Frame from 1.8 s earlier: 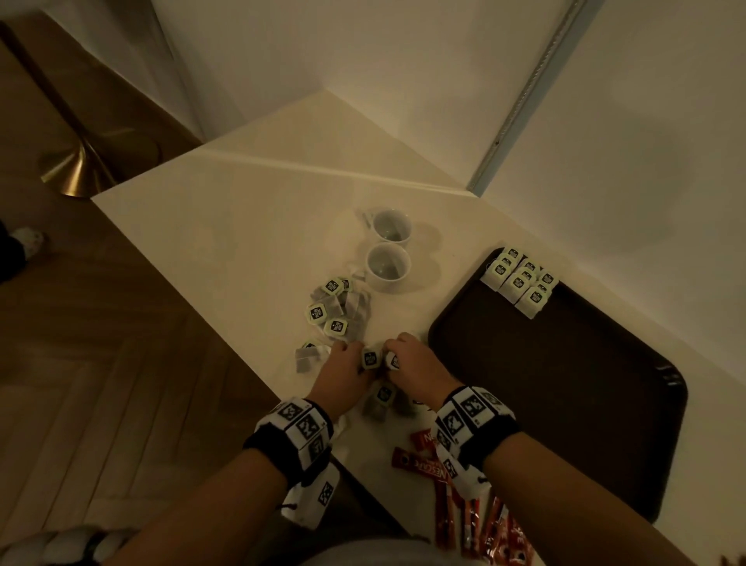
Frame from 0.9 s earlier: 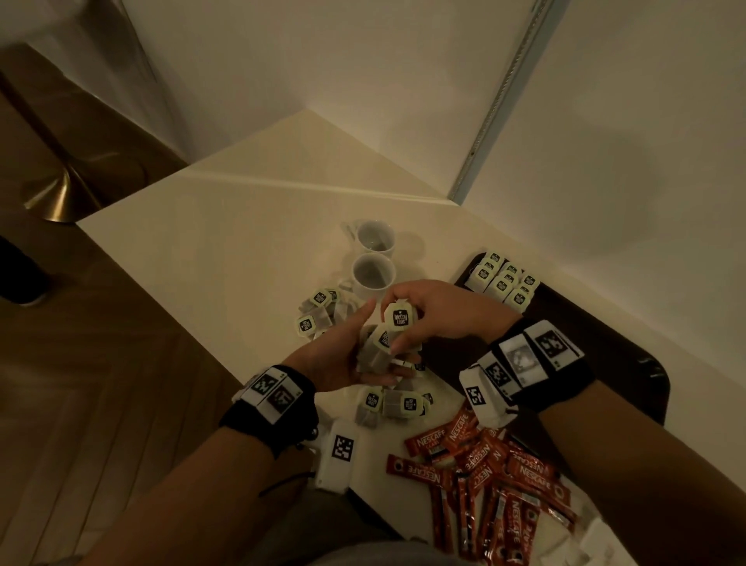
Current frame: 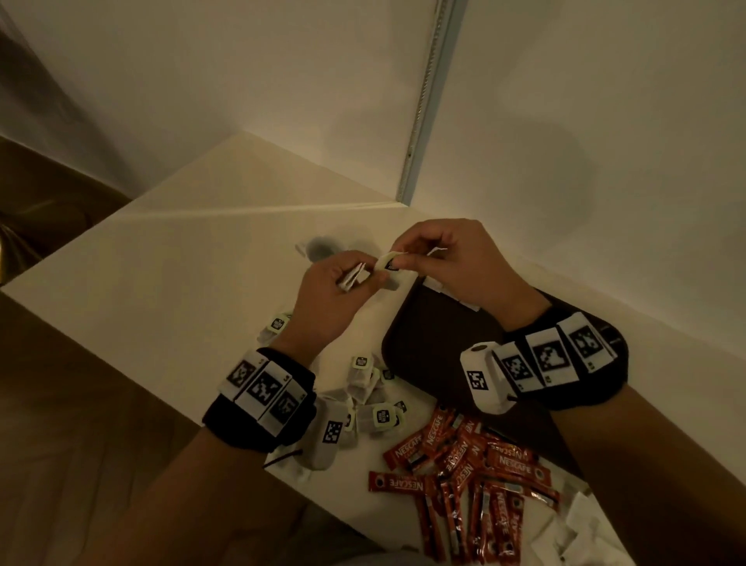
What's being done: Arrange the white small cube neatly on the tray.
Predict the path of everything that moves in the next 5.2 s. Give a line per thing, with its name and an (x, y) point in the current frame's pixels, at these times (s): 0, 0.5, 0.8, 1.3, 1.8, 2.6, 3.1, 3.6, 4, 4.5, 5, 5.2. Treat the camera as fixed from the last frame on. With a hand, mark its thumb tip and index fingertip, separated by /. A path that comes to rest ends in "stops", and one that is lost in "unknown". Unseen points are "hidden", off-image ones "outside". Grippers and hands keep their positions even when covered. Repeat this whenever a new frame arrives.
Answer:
white tea bag with green tag: (390, 267) (423, 258) (442, 292) (434, 283) stops
white tea bag with green tag: (356, 278) (373, 271) (366, 317) (363, 325) (367, 307) (405, 253) (420, 246) (448, 306) (453, 294) stops
white tea bag with green tag: (350, 277) (373, 269) hidden hidden hidden (387, 254) (399, 251) (390, 261) (394, 260) (420, 262) (446, 243) (456, 244)
left hand: (387, 271)/(388, 268) (402, 266)/(401, 262) (370, 305)/(380, 310) (379, 319)/(394, 318) (394, 305)/(393, 308) (416, 261)/(413, 257) (418, 258)/(416, 252) (387, 262)/(397, 261) (395, 267)/(405, 259) (417, 259)/(426, 266) (449, 250)/(446, 258) (447, 263)/(450, 246)
right hand: (392, 258)/(391, 253) (424, 247)/(422, 241) (446, 286)/(442, 278) (441, 278)/(440, 275) (441, 270)/(443, 265) (410, 244)/(407, 241) (427, 234)/(426, 229) (455, 297)/(456, 295) (460, 283)/(463, 284) (428, 240)/(423, 241) (435, 230)/(433, 224) (456, 241)/(450, 228)

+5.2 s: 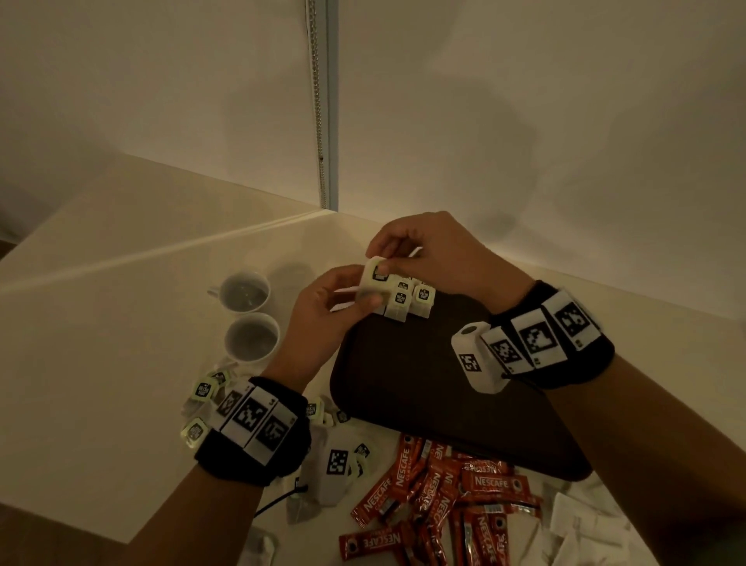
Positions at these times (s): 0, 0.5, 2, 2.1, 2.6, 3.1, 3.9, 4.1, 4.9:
white tea bag with green tag: (377, 280) (419, 321) hidden hidden (418, 314) stops
white tea bag with green tag: hidden (337, 472) (337, 472) (337, 472) (337, 472) (339, 462) (285, 435) (285, 424) (303, 378)
left hand: (375, 296)/(375, 276) (266, 410)/(279, 404) (227, 447)/(241, 440) (222, 452)/(236, 445) (200, 490)/(215, 485) (233, 482)/(246, 480) (271, 360)/(333, 370) (273, 364)/(336, 363) (273, 319)/(314, 330)
right hand: (379, 270)/(369, 255) (424, 314)/(422, 301) (389, 318)/(399, 282) (387, 318)/(399, 282) (326, 469)/(351, 445) (330, 480)/(354, 434) (269, 486)/(255, 361) (273, 450)/(254, 356) (316, 312)/(314, 315)

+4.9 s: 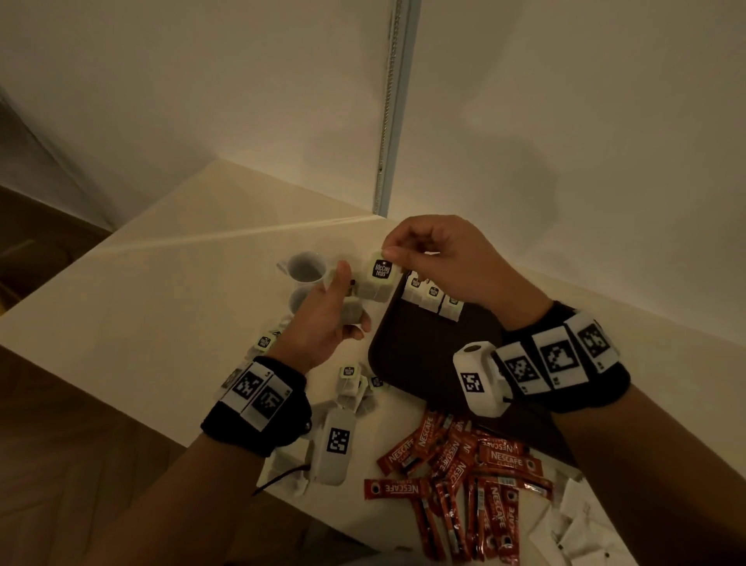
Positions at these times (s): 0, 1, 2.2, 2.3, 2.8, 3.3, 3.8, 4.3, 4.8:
white tea bag with green tag: (380, 277) (432, 282) (413, 295) stops
white tea bag with green tag: (351, 308) (359, 289) (370, 292) (372, 290) (369, 292) (384, 263) (393, 237) (429, 260) (429, 305)
white tea bag with green tag: hidden hidden hidden hidden hidden hidden (372, 247) (366, 265) (362, 278)
left hand: (353, 253)/(375, 277) (349, 251)/(375, 290) (346, 256)/(379, 288) (350, 254)/(383, 286) (344, 256)/(379, 288) (372, 228)/(401, 259) (403, 250)/(405, 244) (372, 254)/(375, 256) (364, 267)/(370, 270)
right hand: (385, 251)/(383, 253) (438, 261)/(435, 262) (424, 277)/(423, 273) (428, 270)/(423, 267) (412, 300)/(423, 283) (383, 250)/(386, 243) (393, 227)/(392, 225) (436, 250)/(433, 248) (437, 293)/(439, 295)

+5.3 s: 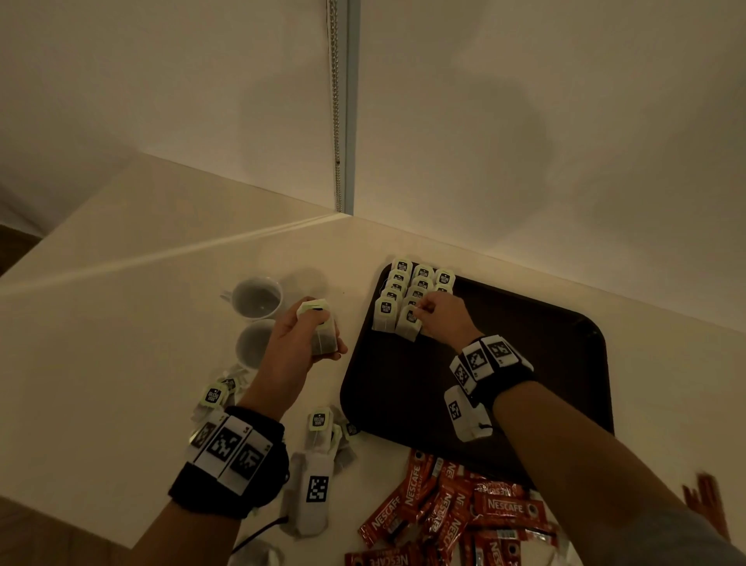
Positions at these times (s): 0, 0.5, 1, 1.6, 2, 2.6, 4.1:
white tea bag with green tag: (318, 327) (320, 327) (327, 322) (364, 279) (406, 289) (433, 335) (426, 347)
white tea bag with green tag: hidden hidden hidden hidden hidden (319, 432) (317, 459)
left hand: (322, 311)/(327, 314) (325, 313)/(331, 311) (329, 318)/(338, 308) (383, 285)/(387, 259) (396, 318)/(393, 278) (251, 458)/(265, 450) (254, 474)/(266, 471)
right hand: (417, 306)/(420, 308) (418, 312)/(420, 312) (410, 303)/(418, 300) (367, 261)/(366, 261) (412, 264)/(409, 263) (443, 321)/(443, 320) (317, 465)/(303, 434)

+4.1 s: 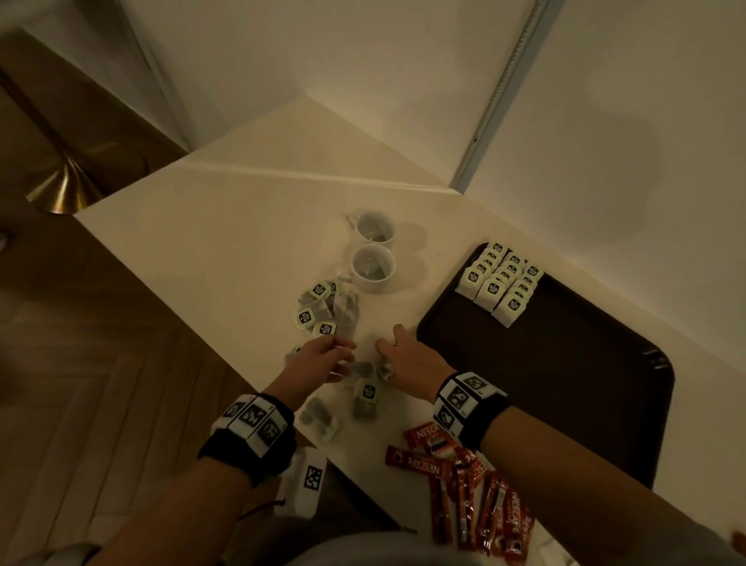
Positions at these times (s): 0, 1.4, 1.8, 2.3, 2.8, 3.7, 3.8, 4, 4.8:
white tea bag with green tag: (386, 369) (383, 307) (413, 265) (446, 225) (452, 230) (489, 259) (484, 281) (467, 303) (465, 292)
white tea bag with green tag: hidden (408, 301) (391, 296) hidden hidden (447, 300) (444, 300) (431, 283) (430, 267)
white tea bag with green tag: hidden hidden (373, 277) (392, 213) (407, 227) (414, 303) (408, 306) (397, 294) (404, 286)
white tea bag with green tag: hidden hidden hidden hidden hidden hidden (401, 281) (390, 271) (388, 268)
left hand: (347, 350)/(356, 351) (372, 287)/(398, 293) (386, 272)/(399, 268) (444, 214)/(441, 193) (442, 224)/(446, 230) (428, 271)/(435, 290) (420, 286)/(419, 293) (404, 278)/(412, 281) (407, 276)/(416, 274)
right hand: (386, 372)/(380, 346) (380, 320)/(386, 295) (418, 261)/(418, 252) (452, 216)/(445, 204) (461, 218)/(453, 204) (493, 251)/(501, 245) (489, 274)/(493, 269) (473, 295)/(475, 291) (478, 282)/(481, 281)

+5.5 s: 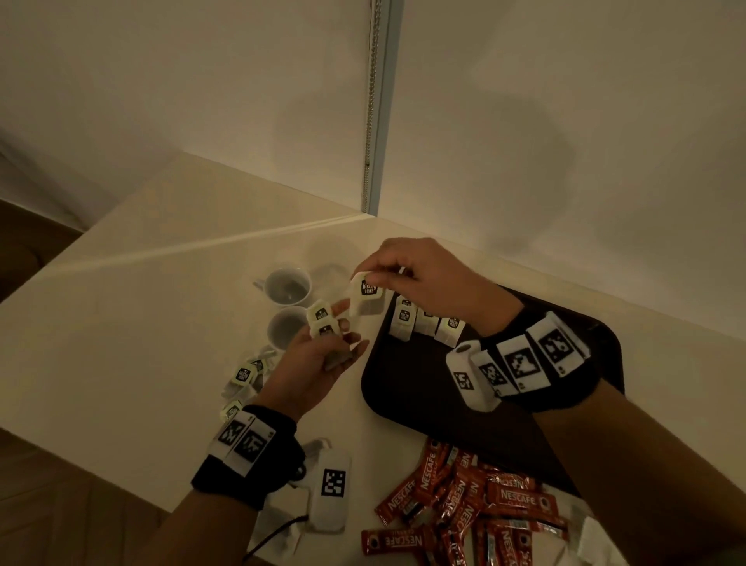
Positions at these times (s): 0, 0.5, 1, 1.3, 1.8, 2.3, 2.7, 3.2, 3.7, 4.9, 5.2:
white tea bag with green tag: (367, 293) (348, 279) (370, 289) (397, 286) (423, 341) (424, 328) stops
white tea bag with green tag: (328, 334) (329, 283) (333, 304) (329, 335) (332, 355) (328, 351) (335, 341) (355, 277) (370, 257) (447, 345) (448, 338)
white tea bag with green tag: (319, 315) (323, 306) (328, 294) (324, 309) (329, 330) (324, 325) (329, 315) (329, 281) (330, 275) (344, 315) (345, 315)
left hand: (353, 340)/(352, 305) (381, 281)/(372, 286) (380, 300)/(367, 301) (309, 277)/(354, 311) (311, 299)/(354, 339) (306, 298)/(347, 331) (302, 290)/(355, 318) (323, 246)/(366, 271) (380, 262)/(360, 275) (345, 309)/(353, 307) (344, 311)/(355, 306)
right hand: (366, 278)/(355, 272) (347, 272)/(350, 267) (370, 269)/(370, 264) (401, 267)/(402, 265) (431, 328)/(431, 327) (433, 314)/(434, 315) (405, 293)/(413, 293) (364, 270)/(363, 255) (374, 240)/(366, 236) (453, 332)/(453, 329) (457, 325)/(458, 323)

